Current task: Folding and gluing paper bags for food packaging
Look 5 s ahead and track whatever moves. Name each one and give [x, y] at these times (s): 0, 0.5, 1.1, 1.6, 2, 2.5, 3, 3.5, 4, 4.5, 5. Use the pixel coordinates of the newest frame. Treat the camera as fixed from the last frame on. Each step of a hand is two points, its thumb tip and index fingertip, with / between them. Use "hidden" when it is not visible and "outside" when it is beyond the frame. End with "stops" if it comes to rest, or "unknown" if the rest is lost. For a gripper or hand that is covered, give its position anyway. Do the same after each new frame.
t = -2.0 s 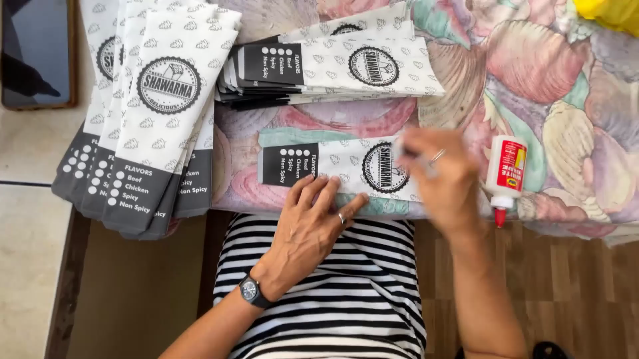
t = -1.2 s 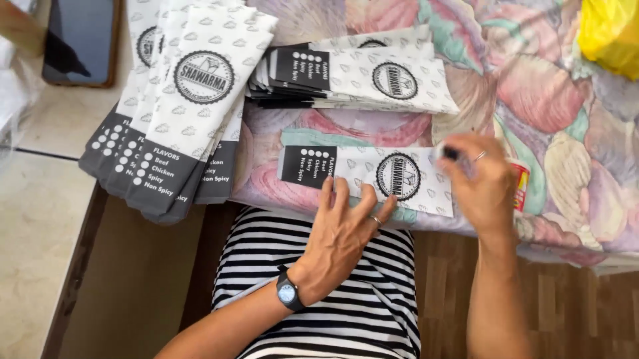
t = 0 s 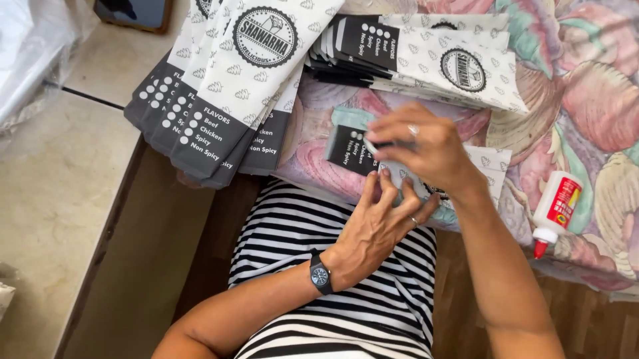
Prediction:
small round black and white jar: [376, 143] [358, 145] [504, 143] [530, 149] [555, 149] stops
white glue bottle with red tip: [556, 207] [556, 207] [556, 207] [556, 207] [556, 207] [556, 207] [566, 216] [516, 206] outside [592, 221] [539, 205]
printed shawarma paper bag: [414, 170] [414, 170] [414, 170] [414, 170] [418, 165] [248, 69] stops
printed shawarma paper bag: [429, 60] [429, 60] [429, 60] [429, 60] [429, 60] [420, 146] [420, 165] [412, 163] [418, 161] [422, 155] [419, 161]
left hand: [392, 216]/[439, 199] [391, 221]/[435, 204] [372, 213]/[434, 200] [381, 210]/[437, 199] [363, 168]/[384, 128] [252, 77]/[250, 77] [392, 186]/[398, 167] [392, 156]/[377, 157] [394, 154]/[370, 159] [396, 157]/[373, 164] [394, 159]/[370, 165]
right hand: [372, 149]/[371, 139] [353, 155]/[350, 143] [484, 148]/[497, 137] [514, 155]/[527, 143] [526, 102]/[532, 90] [450, 182]/[448, 178] [554, 199]/[577, 213] [521, 206]/[553, 202] outside unknown

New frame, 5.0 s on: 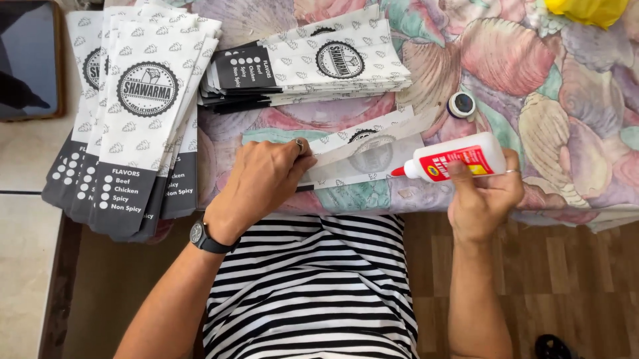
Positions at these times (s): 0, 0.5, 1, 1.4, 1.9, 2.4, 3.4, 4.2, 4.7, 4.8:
small round black and white jar: [461, 105] [461, 105] [461, 105] [461, 105] [461, 105] [461, 105] [461, 105] [453, 102] [385, 158] [366, 171]
white glue bottle with red tip: [454, 160] [487, 160] [351, 180] [368, 166] [494, 153] [494, 155] stops
printed shawarma paper bag: [337, 152] [340, 151] [348, 147] [347, 145] [338, 155] [337, 178] [330, 166] stops
left hand: [311, 156]/[288, 168] [309, 152]/[283, 164] [309, 150]/[300, 152] [314, 150]/[303, 158] [329, 180]/[329, 154] [330, 198]/[338, 180] [339, 202]/[345, 184] [334, 202]/[350, 187] [340, 209]/[359, 191] [341, 210]/[359, 194]
right hand: [457, 161]/[486, 153] [491, 157]/[526, 152] [344, 183]/[373, 168] [383, 170]/[406, 148] [495, 150]/[519, 132] [450, 134]/[456, 116] [381, 199]/[377, 190] [439, 119]/[438, 111] [383, 167]/[382, 144] [363, 179]/[360, 162]

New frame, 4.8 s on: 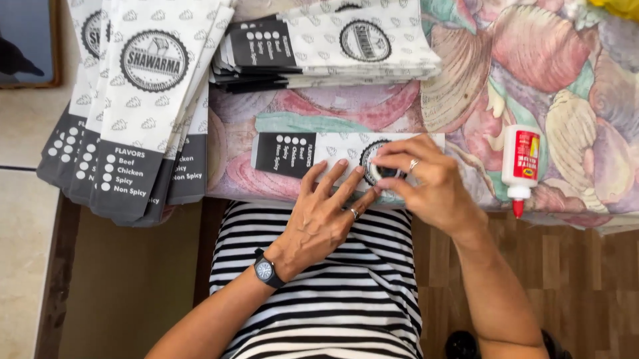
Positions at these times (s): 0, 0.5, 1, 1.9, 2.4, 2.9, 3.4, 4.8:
small round black and white jar: [385, 170] [417, 157] [379, 156] [391, 165] [399, 173] [363, 159] [338, 159] [266, 131]
left hand: [356, 209]/[376, 193] [356, 208]/[377, 192] [357, 208]/[376, 192] [354, 210]/[378, 190] [359, 206]/[379, 190] [348, 225]/[382, 194] [348, 221]/[383, 193] [351, 226]/[379, 206]
right hand: [381, 178]/[381, 160] [402, 171]/[409, 154] [371, 161]/[373, 146] [390, 172]/[393, 155] [404, 173]/[412, 155] [361, 173]/[355, 159] [341, 172]/[334, 157] [268, 144]/[261, 128]

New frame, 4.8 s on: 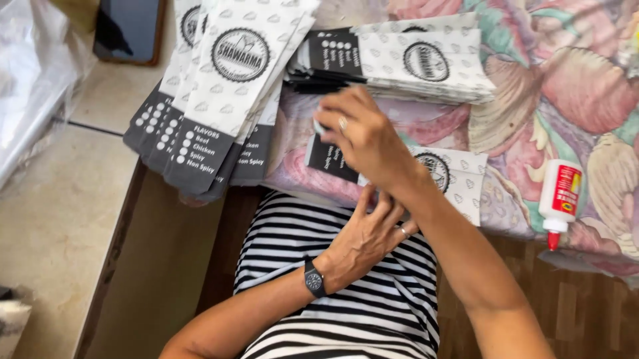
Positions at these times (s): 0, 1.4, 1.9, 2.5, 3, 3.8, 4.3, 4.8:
small round black and white jar: [323, 125] [534, 132] stops
white glue bottle with red tip: [560, 197] [560, 197] [560, 197] [611, 201] outside [556, 193] [496, 186] [382, 170]
printed shawarma paper bag: [397, 170] [325, 71] [227, 64] stops
printed shawarma paper bag: [394, 58] [394, 58] [404, 155] [410, 153] [410, 152] [407, 153] [414, 150] [424, 147]
left hand: [383, 228]/[415, 212] [293, 67]/[274, 37] [304, 87]/[300, 87] [397, 159]/[376, 172] [394, 146]/[370, 160] [394, 145]/[369, 157] [392, 134]/[371, 145] [394, 133]/[385, 138]
right hand: [319, 138]/[316, 122] [438, 104]/[443, 75] [466, 187]/[463, 175] [606, 206]/[625, 194] [611, 208]/outside [546, 191]/[605, 187] [484, 188]/[523, 181] [380, 177]/[408, 159]

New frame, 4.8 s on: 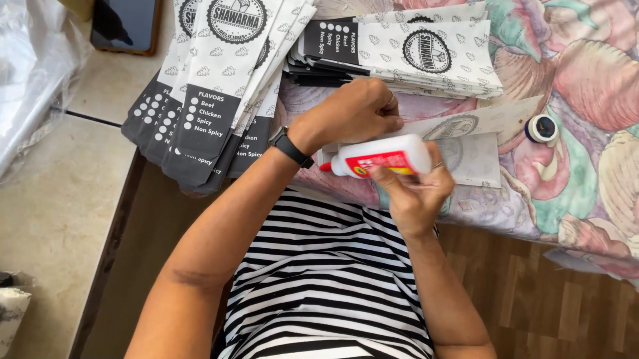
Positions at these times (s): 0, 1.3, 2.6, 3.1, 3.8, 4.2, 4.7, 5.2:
small round black and white jar: [541, 129] [541, 129] [536, 125] [491, 140] [460, 171] [485, 176] [508, 182] [454, 131]
white glue bottle with red tip: [381, 161] [569, 184] stops
printed shawarma paper bag: [427, 140] [422, 197] [393, 158] stops
left hand: [396, 124]/[387, 129] [417, 180]/[407, 186] [362, 192]/[401, 176] [379, 193]/[400, 178] [381, 194]/[403, 182] [369, 205]/[397, 182] [377, 210]/[429, 185] [379, 213]/[427, 187]
right hand: [381, 169]/[410, 151] [520, 196]/[528, 195] [529, 136]/[544, 129] [476, 149]/[485, 136] [448, 175]/[460, 159] [470, 182]/[484, 164] [488, 188]/[504, 171] [439, 145]/[445, 123]

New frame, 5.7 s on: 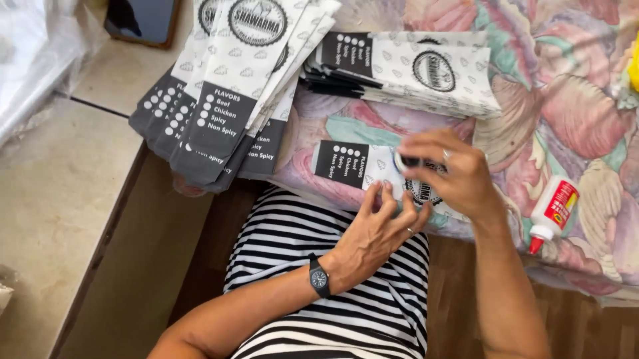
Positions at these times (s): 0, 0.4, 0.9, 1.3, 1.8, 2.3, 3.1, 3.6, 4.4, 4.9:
small round black and white jar: [408, 160] [339, 125] [326, 145] [357, 160] [438, 169] [367, 169] [516, 155] [546, 147] stops
printed shawarma paper bag: [394, 174] [394, 174] [394, 174] [394, 174] [394, 174] [394, 174] [394, 174] [258, 33] [217, 46] [217, 46]
printed shawarma paper bag: [404, 65] [404, 65] [404, 65] [404, 65] [404, 65] [404, 65] [404, 65] [404, 65] [403, 157] [404, 159]
left hand: [381, 221]/[427, 207] [378, 217]/[419, 209] [383, 212]/[417, 205] [386, 220]/[418, 209] [388, 215]/[433, 200] [396, 229]/[427, 214] [412, 221]/[442, 206] [226, 18]/outside [377, 178]/[385, 159] [380, 178]/[382, 168]
right hand: [398, 173]/[396, 153] [338, 140]/[334, 123] [326, 161]/[320, 146] [354, 175]/[351, 154] [431, 175]/[438, 157] [367, 181]/[364, 164] [509, 163]/[518, 142] [422, 106]/[426, 82] [472, 197]/[474, 185] [548, 208]/[597, 197]

